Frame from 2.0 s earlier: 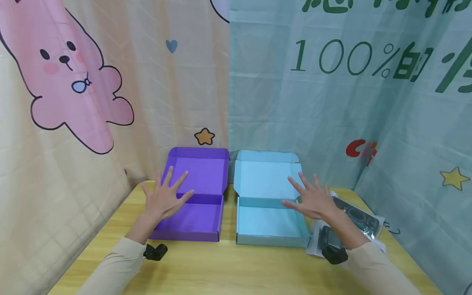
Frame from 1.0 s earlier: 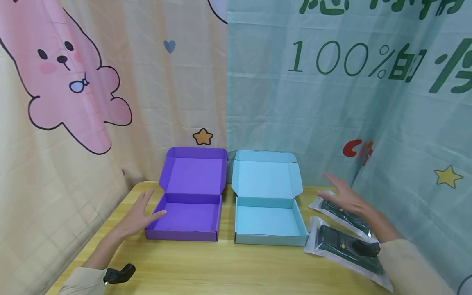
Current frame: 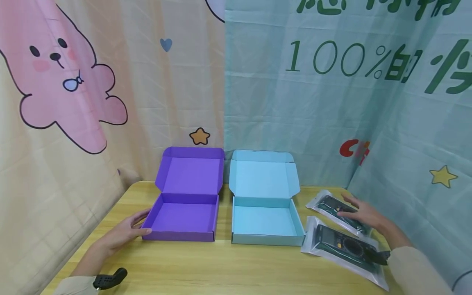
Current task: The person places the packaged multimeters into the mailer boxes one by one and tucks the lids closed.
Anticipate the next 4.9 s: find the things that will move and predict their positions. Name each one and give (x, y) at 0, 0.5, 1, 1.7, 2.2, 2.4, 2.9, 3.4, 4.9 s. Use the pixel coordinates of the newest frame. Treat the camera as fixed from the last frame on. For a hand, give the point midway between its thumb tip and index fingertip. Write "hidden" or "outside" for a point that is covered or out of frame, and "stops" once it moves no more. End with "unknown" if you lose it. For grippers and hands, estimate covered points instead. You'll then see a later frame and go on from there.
multimeter in clear bag: (341, 215) (341, 215) (342, 214) (342, 212) (343, 204) (342, 199) (326, 192) (306, 189) (256, 192)

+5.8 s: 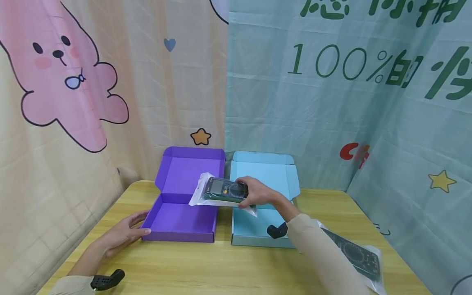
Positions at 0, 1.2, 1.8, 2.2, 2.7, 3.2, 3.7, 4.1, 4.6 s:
multimeter in clear bag: (224, 193) (186, 203) (181, 213) (183, 216) stops
left hand: (147, 222) (146, 222) (147, 222) (146, 222) (146, 221) (148, 192) (150, 177) (157, 177) (157, 179)
right hand: (233, 195) (196, 205) (191, 215) (190, 217) (187, 210) (205, 186) (217, 175) stops

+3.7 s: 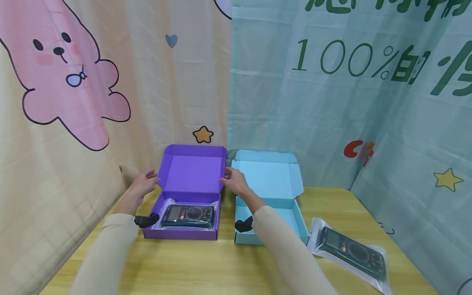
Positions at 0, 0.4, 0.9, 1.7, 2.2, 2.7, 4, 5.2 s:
purple mailer box: (187, 201) (188, 200) (187, 200) (186, 200) (184, 203) (182, 206) (183, 214) (183, 216)
left hand: (153, 176) (160, 176) (159, 177) (157, 184) (154, 191) (154, 195) (138, 213) (144, 219)
right hand: (219, 173) (218, 174) (218, 176) (214, 180) (213, 188) (212, 194) (210, 215) (210, 224)

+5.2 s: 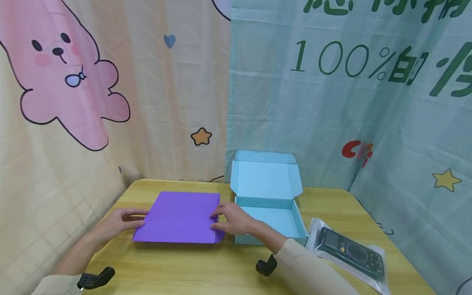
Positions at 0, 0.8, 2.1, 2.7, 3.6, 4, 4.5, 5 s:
left hand: (143, 219) (145, 226) (140, 233) (140, 234) (164, 222) (165, 230) stops
right hand: (209, 225) (195, 228) (193, 231) (193, 231) (206, 226) (221, 243) (214, 243) (212, 244)

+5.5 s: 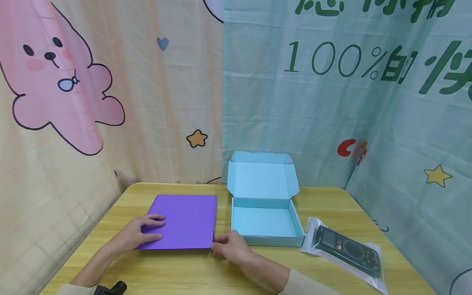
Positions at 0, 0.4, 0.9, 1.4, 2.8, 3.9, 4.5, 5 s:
purple mailer box: (181, 220) (180, 221) (179, 221) (180, 221) (177, 214) (169, 209) stops
left hand: (161, 231) (160, 232) (153, 235) (154, 235) (149, 229) (142, 221) (153, 206) (169, 200)
right hand: (209, 246) (206, 240) (201, 235) (203, 235) (196, 227) (191, 218) (201, 210) (216, 205)

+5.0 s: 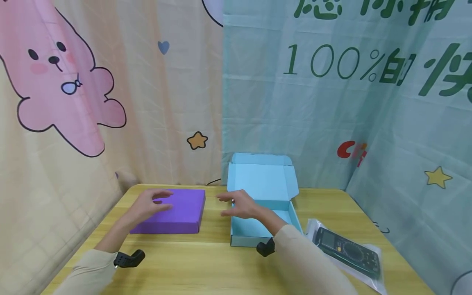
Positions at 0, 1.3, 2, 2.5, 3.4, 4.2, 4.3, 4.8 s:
multimeter in clear bag: (347, 254) (347, 254) (347, 254) (346, 252) (346, 244) (309, 212) (303, 210) (283, 212)
left hand: (170, 201) (217, 206) (232, 219) (232, 222) stops
right hand: (216, 206) (265, 206) (308, 220) (329, 242) (331, 238) (294, 208) (289, 207) (268, 211)

